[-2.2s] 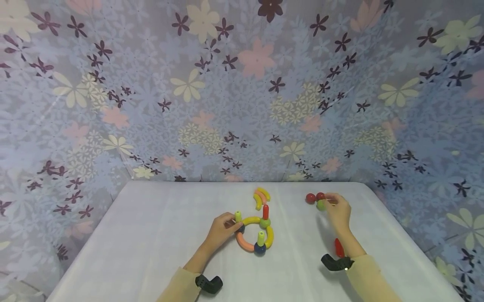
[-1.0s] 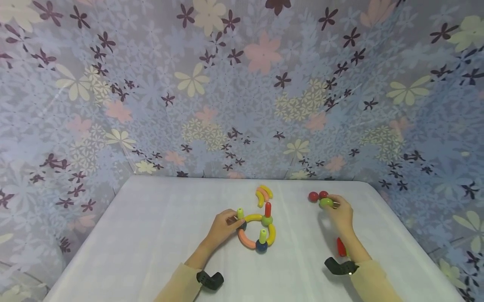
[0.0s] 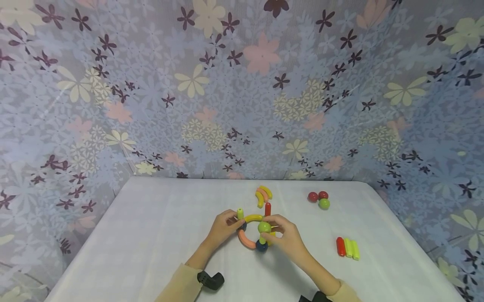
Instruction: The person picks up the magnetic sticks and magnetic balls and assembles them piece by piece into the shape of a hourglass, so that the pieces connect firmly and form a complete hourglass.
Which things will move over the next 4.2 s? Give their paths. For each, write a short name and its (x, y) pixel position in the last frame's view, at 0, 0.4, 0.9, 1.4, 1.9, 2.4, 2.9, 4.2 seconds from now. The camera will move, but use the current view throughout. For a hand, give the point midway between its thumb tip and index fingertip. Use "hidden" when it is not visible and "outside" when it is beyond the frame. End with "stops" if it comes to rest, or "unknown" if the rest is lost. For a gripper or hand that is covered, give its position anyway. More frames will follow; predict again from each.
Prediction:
green magnetic ball: (264, 227) (263, 227) (258, 220) (258, 219) (263, 220) (267, 221) (266, 219) (265, 217)
left hand: (250, 218) (249, 215) (255, 219) (258, 222) (262, 229) (264, 233) (256, 210) (264, 219)
right hand: (267, 225) (267, 226) (263, 219) (264, 219) (271, 222) (275, 222) (274, 220) (273, 217)

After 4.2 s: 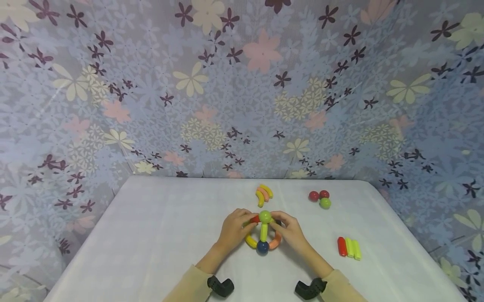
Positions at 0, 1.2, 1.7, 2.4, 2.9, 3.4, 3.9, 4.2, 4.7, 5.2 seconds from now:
red magnetic stick: (342, 247) (342, 247) (342, 247) (341, 243) (337, 232) (293, 205) (265, 196) (258, 199) (254, 202) (256, 202)
left hand: (264, 219) (262, 219) (262, 219) (256, 219) stops
right hand: (274, 217) (299, 222) (335, 229) (344, 239) (340, 228) (298, 199) (269, 190) (263, 193) stops

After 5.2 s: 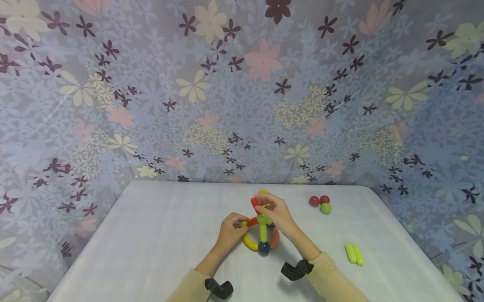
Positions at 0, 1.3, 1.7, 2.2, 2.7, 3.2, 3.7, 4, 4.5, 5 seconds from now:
lime magnetic stick: (358, 256) (358, 256) (359, 259) (356, 250) (300, 211) (271, 202) stops
right hand: (261, 200) (361, 240) (363, 249) (359, 238) (307, 204) (277, 196) (272, 196) (272, 197) (311, 192) (326, 200)

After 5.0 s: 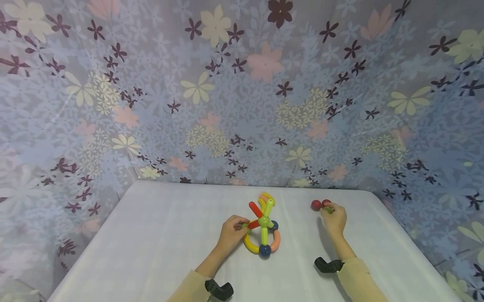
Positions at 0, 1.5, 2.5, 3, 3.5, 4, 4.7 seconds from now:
green magnetic ball: (329, 210) (251, 188) (251, 197) stops
left hand: (256, 224) (255, 224) (255, 224) (255, 224) (257, 211) (261, 196) (260, 195)
right hand: (329, 207) (258, 186) (257, 194) (261, 191) (295, 185) (318, 193) (313, 206)

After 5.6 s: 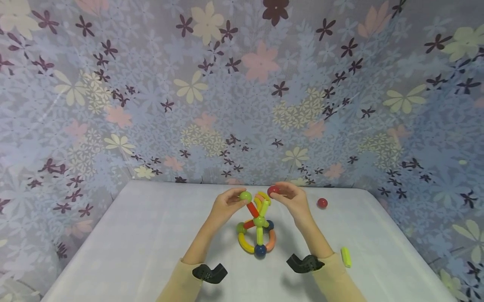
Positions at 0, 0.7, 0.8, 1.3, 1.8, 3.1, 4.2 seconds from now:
yellow curved magnetic stick: (263, 195) (263, 195) (263, 195) (263, 195) (263, 195) (265, 177) (255, 189)
right hand: (279, 188) (274, 191) (274, 191) (278, 187) (277, 191) (276, 179) (265, 188)

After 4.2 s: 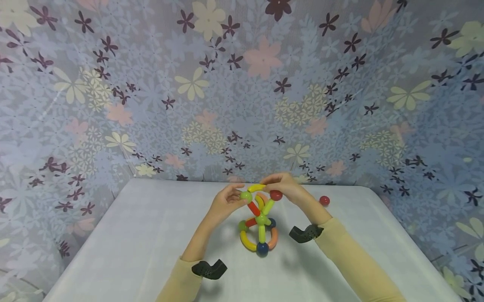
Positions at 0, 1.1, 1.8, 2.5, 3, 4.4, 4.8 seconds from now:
red magnetic ball: (276, 195) (270, 193) (267, 192) stops
lime magnetic stick: (349, 254) (349, 254) (349, 254) (349, 254) hidden (326, 239) (290, 216)
right hand: (267, 186) (263, 182) (260, 182) (261, 180) (291, 183) (331, 231) (296, 210)

